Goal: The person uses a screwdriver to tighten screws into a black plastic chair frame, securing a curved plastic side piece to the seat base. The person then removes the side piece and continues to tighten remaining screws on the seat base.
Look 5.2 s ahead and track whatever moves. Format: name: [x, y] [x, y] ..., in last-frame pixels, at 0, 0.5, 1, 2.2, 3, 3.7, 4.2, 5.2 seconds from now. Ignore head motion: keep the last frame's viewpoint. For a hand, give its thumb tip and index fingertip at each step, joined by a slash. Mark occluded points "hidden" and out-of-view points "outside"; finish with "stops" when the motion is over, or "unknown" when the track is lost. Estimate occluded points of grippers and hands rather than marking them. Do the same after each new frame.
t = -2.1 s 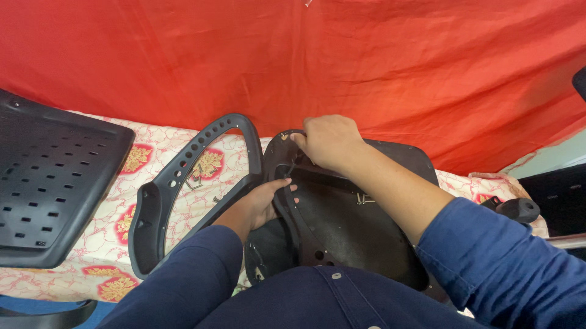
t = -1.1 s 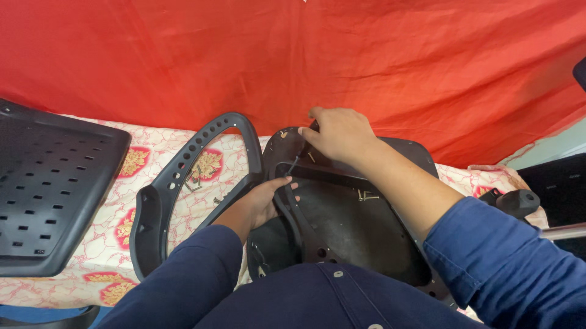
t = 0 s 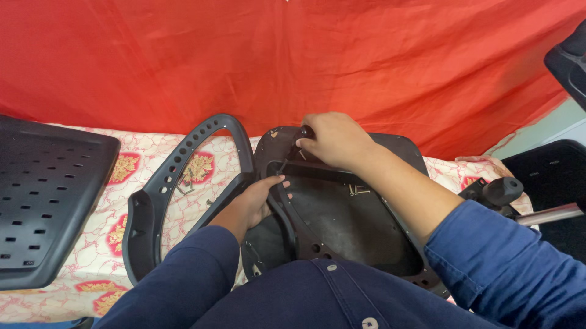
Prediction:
black-handled screwdriver: [295, 148] [323, 166] [346, 151] [280, 146] [265, 142] [248, 140] [248, 143] [249, 146]
black plastic loop armrest: [348, 224] [351, 228] [353, 219] [315, 209] [315, 208] [316, 211] [317, 215] [318, 217]
left hand: [281, 177]/[284, 181] [284, 191]/[285, 190] [278, 190]/[280, 184] [249, 182]/[256, 179] [247, 183]/[251, 178] [251, 182]/[256, 181] [250, 184]/[246, 170] [247, 182]/[249, 177]
right hand: [300, 144]/[309, 133] [330, 156]/[348, 170] [387, 133]/[384, 163] [292, 137]/[296, 127] [266, 133]/[280, 126] [241, 120]/[256, 118] [237, 125]/[251, 123] [247, 126]/[261, 128]

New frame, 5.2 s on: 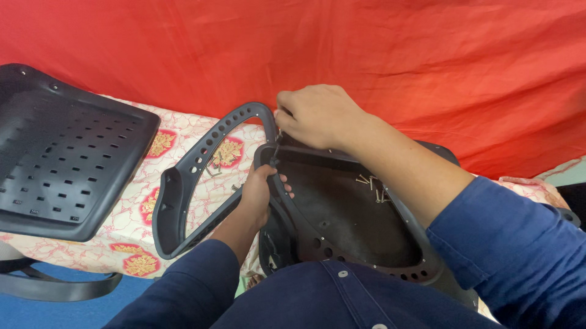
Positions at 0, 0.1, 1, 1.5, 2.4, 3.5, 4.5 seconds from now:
black-handled screwdriver: [280, 133] [280, 137] [287, 129] [288, 139] [286, 130] [316, 146] [451, 168]
black plastic loop armrest: [341, 214] [340, 214] [342, 208] [343, 213] [342, 213] [346, 213] [348, 187]
left hand: [273, 170]/[276, 166] [272, 170]/[276, 167] [274, 165]/[280, 165] [277, 172]/[273, 153] [277, 171]/[273, 152] [279, 172]/[275, 153] [278, 156]/[275, 147]
right hand: [280, 113]/[294, 117] [279, 122]/[294, 116] [285, 127]/[298, 114] [292, 128]/[307, 109] [280, 121]/[294, 111] [318, 138]/[343, 148] [486, 187]/[461, 205]

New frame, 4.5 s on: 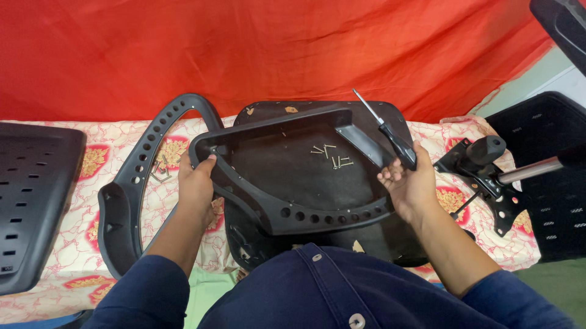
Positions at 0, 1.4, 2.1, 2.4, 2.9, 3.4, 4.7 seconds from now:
black-handled screwdriver: [385, 130] [368, 143] [366, 158] [368, 175] [394, 185] [394, 174] [412, 171]
black plastic loop armrest: [293, 172] [159, 172] [169, 177] stops
left hand: [213, 158]/[209, 148] [93, 217]/[83, 236] [228, 150]/[208, 138] [299, 167]/[297, 158] [315, 165]/[324, 158] [321, 172]/[316, 171] [362, 191]/[359, 188]
right hand: [419, 140]/[401, 163] [397, 144]/[387, 162] [392, 157]/[379, 167] [398, 169]/[384, 178] [425, 176]/[410, 180] [424, 162]/[423, 173] [421, 158]/[421, 161]

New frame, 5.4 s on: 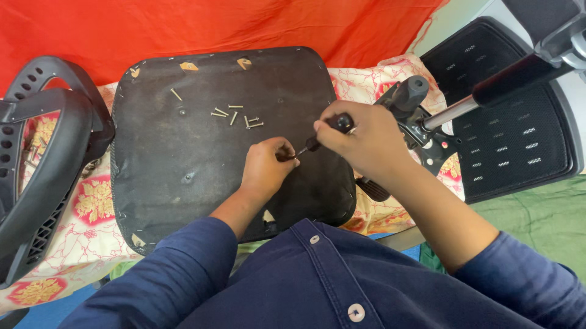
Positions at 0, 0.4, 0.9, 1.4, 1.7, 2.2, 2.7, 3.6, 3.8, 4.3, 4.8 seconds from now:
black-handled screwdriver: [318, 140] [309, 137] [312, 136] [312, 137] [312, 137] [309, 133] [302, 129] [306, 134] [296, 128] [302, 133] [307, 134]
small metal screw: [296, 160] [295, 159] [296, 161] [296, 162] [296, 162] [298, 160] [295, 159] [288, 158] [285, 156] stops
left hand: [297, 163]/[291, 156] [297, 162]/[291, 157] [297, 164]/[294, 157] [298, 165]/[296, 158] [298, 166]/[295, 158] [300, 162]/[296, 158] [295, 162]/[293, 155] [205, 158]/[183, 137] [195, 158]/[169, 138] [196, 159]/[172, 140] [200, 158]/[175, 139]
right hand: [319, 129]/[326, 125] [296, 125]/[313, 125] [304, 121]/[321, 122] [306, 117]/[320, 118] [305, 118]/[321, 120] [290, 110]/[288, 106] [309, 101]/[303, 105] [303, 98]/[316, 99] [311, 96]/[289, 106] [304, 100]/[306, 103] [316, 111]/[321, 111]

